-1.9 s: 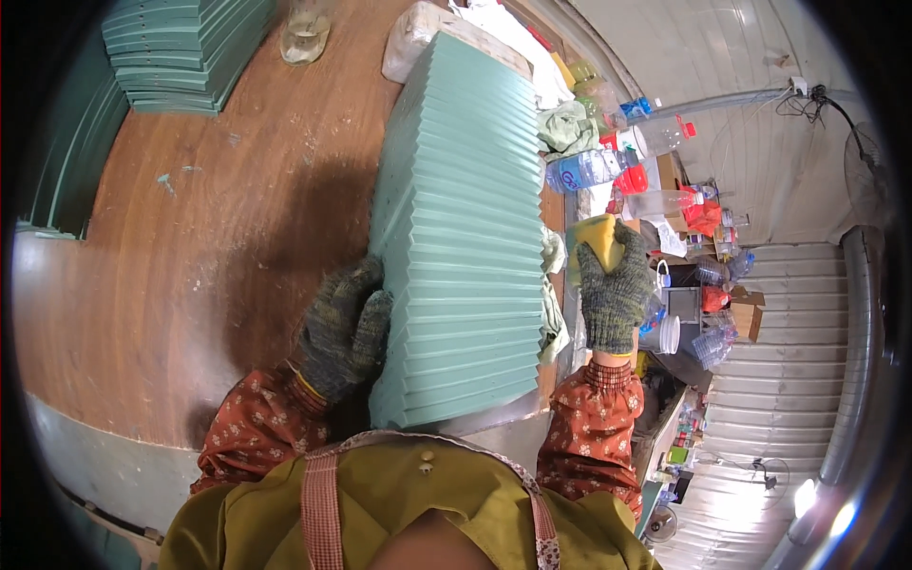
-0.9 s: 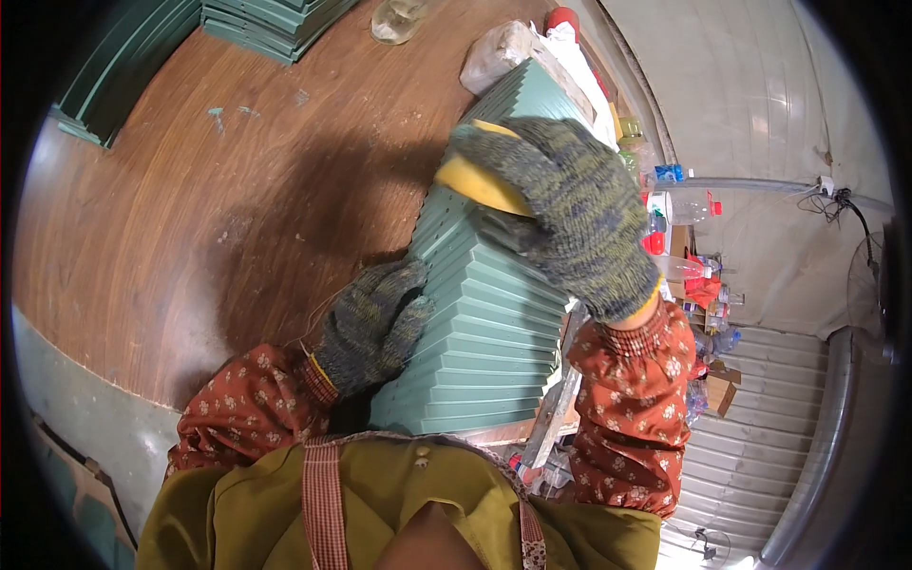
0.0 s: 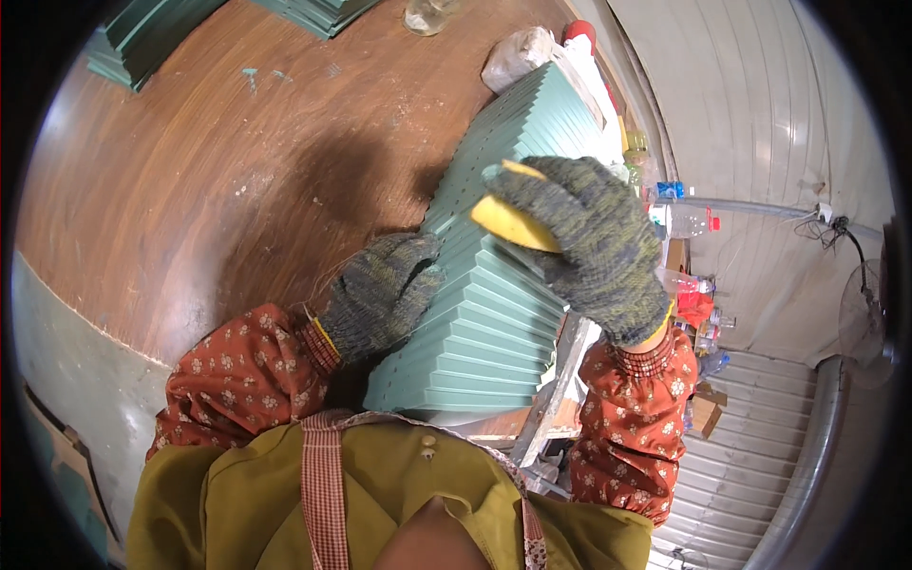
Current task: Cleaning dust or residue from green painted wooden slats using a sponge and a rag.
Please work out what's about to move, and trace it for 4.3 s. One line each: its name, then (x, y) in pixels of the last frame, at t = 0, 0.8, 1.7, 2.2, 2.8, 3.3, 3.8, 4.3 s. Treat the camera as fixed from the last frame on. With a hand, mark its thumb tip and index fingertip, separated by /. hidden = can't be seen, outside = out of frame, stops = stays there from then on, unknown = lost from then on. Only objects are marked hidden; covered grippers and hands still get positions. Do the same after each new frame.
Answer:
yellow sponge with green stains: (513, 218) (417, 238) (416, 189) (419, 177) (433, 185) (430, 172) (419, 189) (415, 172)
left hand: (428, 280)/(426, 247) (425, 314)/(417, 224) (415, 187)/(418, 109) (430, 169)/(424, 111) (450, 178)/(432, 123) (443, 169)/(435, 110) (438, 171)/(413, 130) (417, 162)/(404, 118)
right hand: (519, 240)/(489, 173) (390, 311)/(404, 270) (516, 368)/(541, 337) (516, 367)/(543, 338) (525, 367)/(551, 338) (515, 369)/(546, 339) stops

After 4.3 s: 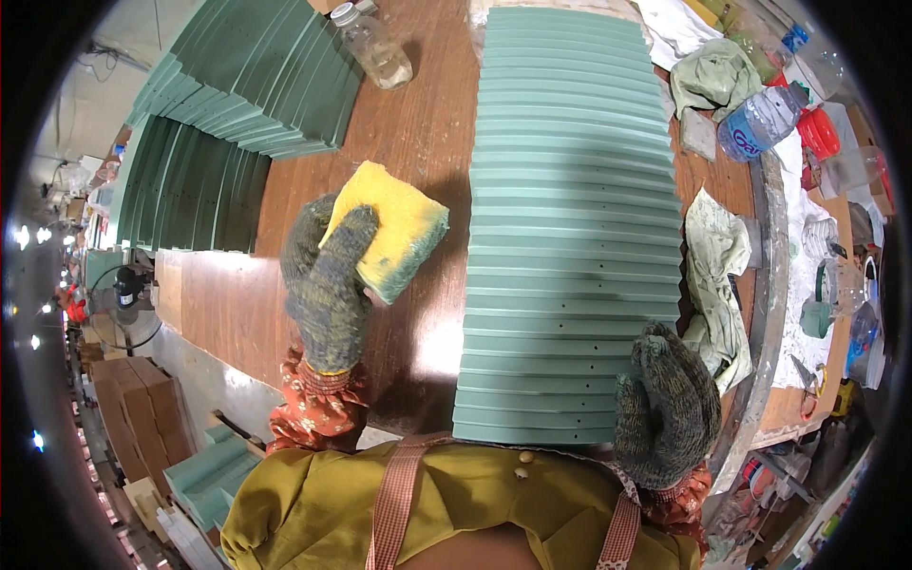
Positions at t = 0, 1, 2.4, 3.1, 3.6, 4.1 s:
yellow sponge with green stains: (389, 228) (408, 245) (667, 370) (591, 124) (547, 70) (738, 121)
left hand: (372, 226)/(353, 198) (392, 252)/(357, 199) (554, 474)/(584, 460) (460, 279)/(449, 256) (452, 284)/(443, 263) (452, 286)/(444, 264)
right hand: (622, 389)/(640, 347) (622, 389)/(644, 351) (601, 395)/(690, 310) (630, 148)/(602, 59) (549, 106)/(562, 6) (723, 147)/(745, 63)

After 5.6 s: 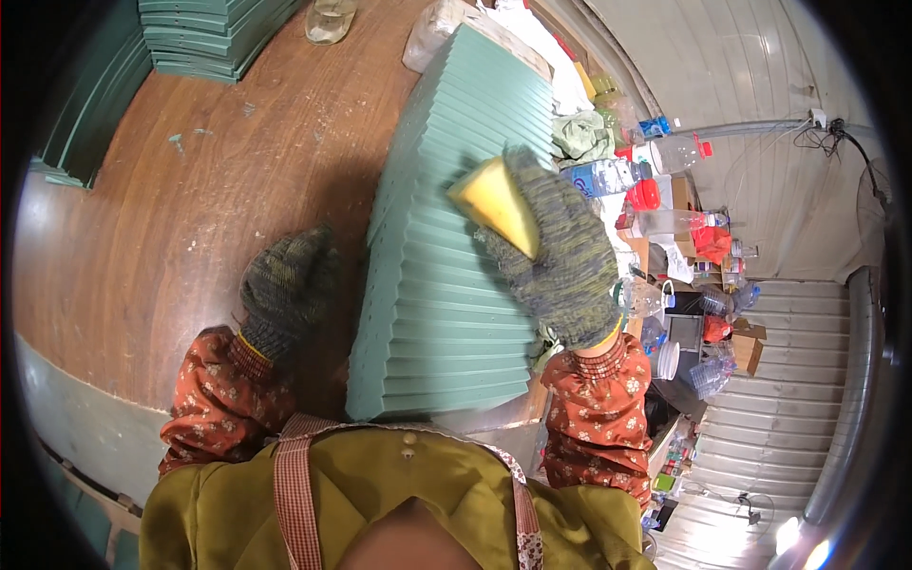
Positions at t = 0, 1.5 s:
yellow sponge with green stains: (494, 204) (587, 270)
left hand: (328, 257)/(325, 234) (392, 400)/(338, 321)
right hand: (499, 232)/(530, 156) (614, 279)/(597, 253)

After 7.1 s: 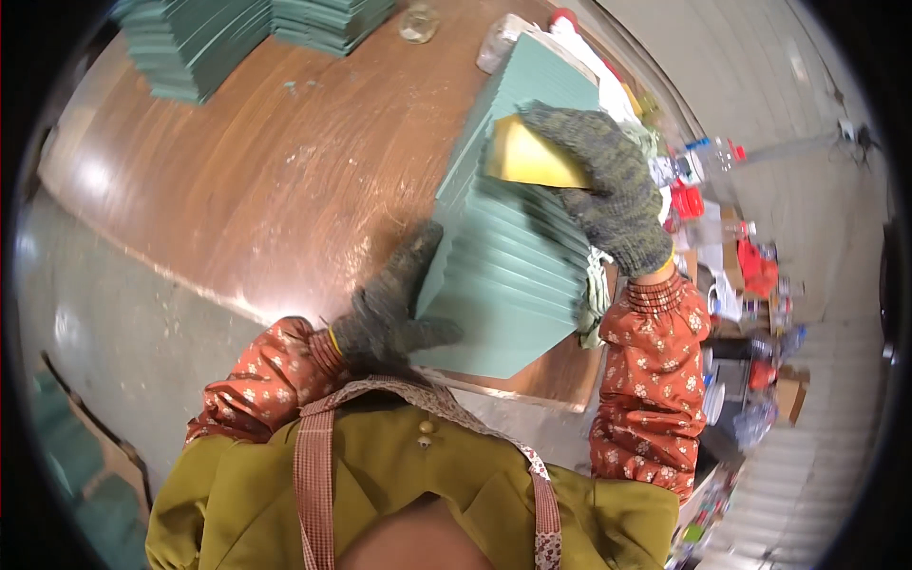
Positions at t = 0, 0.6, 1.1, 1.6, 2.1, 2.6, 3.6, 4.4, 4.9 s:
yellow sponge with green stains: (530, 154) (493, 148) (504, 138) (494, 155) (475, 175) (484, 171) (485, 150) (526, 129) (497, 146)
left hand: (454, 332)/(435, 233) (443, 311)/(412, 240) (446, 320)/(419, 238) stops
right hand: (538, 179)/(530, 111) (505, 160)/(470, 124) (528, 149)/(496, 109) (516, 165)/(481, 127) (468, 199)/(453, 145) (490, 183)/(458, 151) (492, 153)/(465, 128) (519, 147)/(514, 102) (510, 149)/(483, 120)

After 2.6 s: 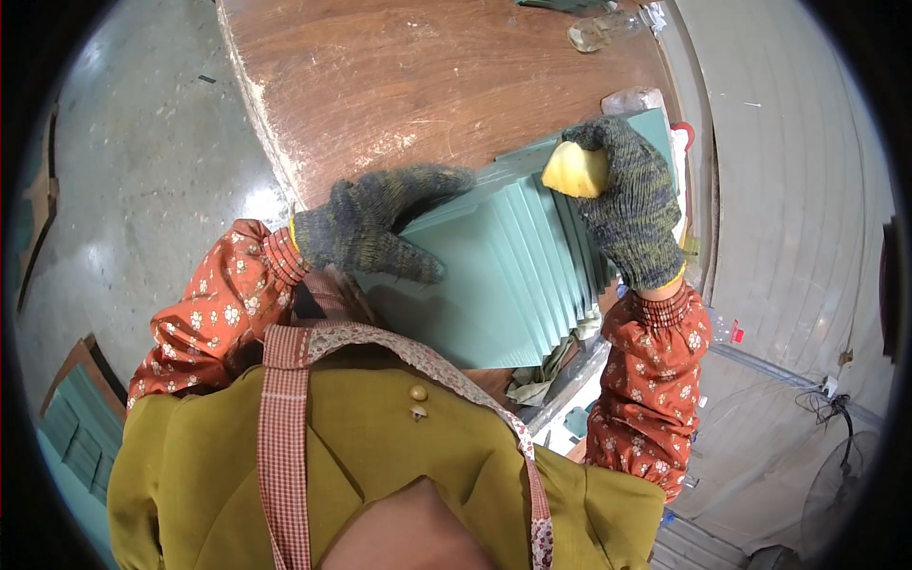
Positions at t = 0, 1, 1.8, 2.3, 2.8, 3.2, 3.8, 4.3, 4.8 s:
yellow sponge with green stains: (574, 170) (590, 155) (638, 166) (604, 160) (661, 160) (668, 181) (587, 166) (613, 163) (584, 270)
right hand: (567, 185)/(572, 135) (590, 163)/(594, 124) (619, 175)/(649, 138) (608, 171)/(615, 129) (619, 160)/(674, 134) (634, 191)/(685, 153) (567, 185)/(599, 120) (593, 180)/(622, 123) (558, 286)/(597, 232)

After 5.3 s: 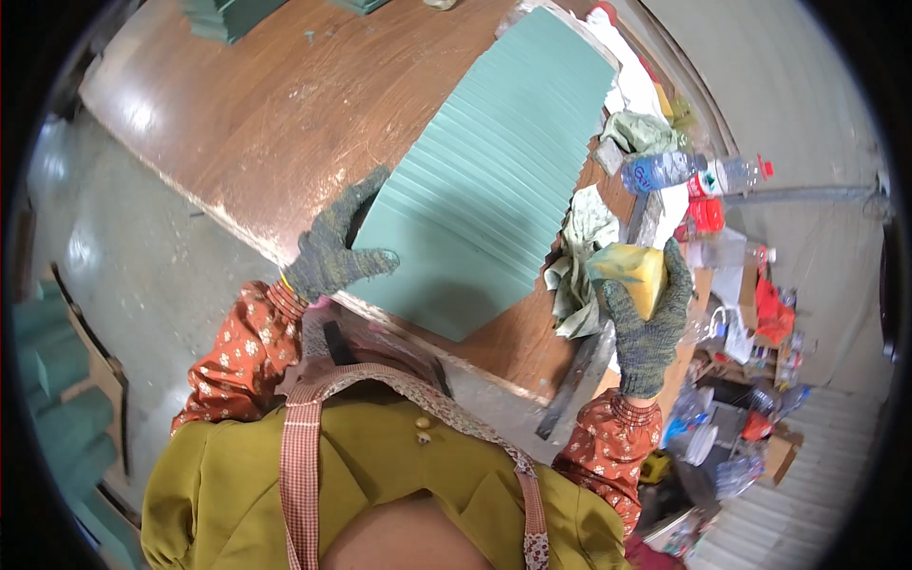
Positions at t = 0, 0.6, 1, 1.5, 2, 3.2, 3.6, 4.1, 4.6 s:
yellow sponge with green stains: (631, 275) (379, 149) (619, 283) (612, 232) (597, 221) (456, 164) (433, 193) (522, 237) (558, 225)
left hand: (397, 263)/(385, 180) (412, 282)/(432, 232) (404, 293)/(412, 192) (404, 287)/(412, 195) (400, 281)/(420, 218) (394, 267)/(399, 246) (397, 278)/(413, 207) (403, 279)/(415, 233) (393, 273)/(409, 233)
right hand: (609, 286)/(664, 246) (378, 178)/(460, 134) (595, 274)/(652, 282) (585, 226)/(643, 216) (571, 210)/(611, 174) (466, 175)/(486, 132) (439, 210)/(472, 158) (512, 237)/(535, 220) (550, 227)/(586, 211)

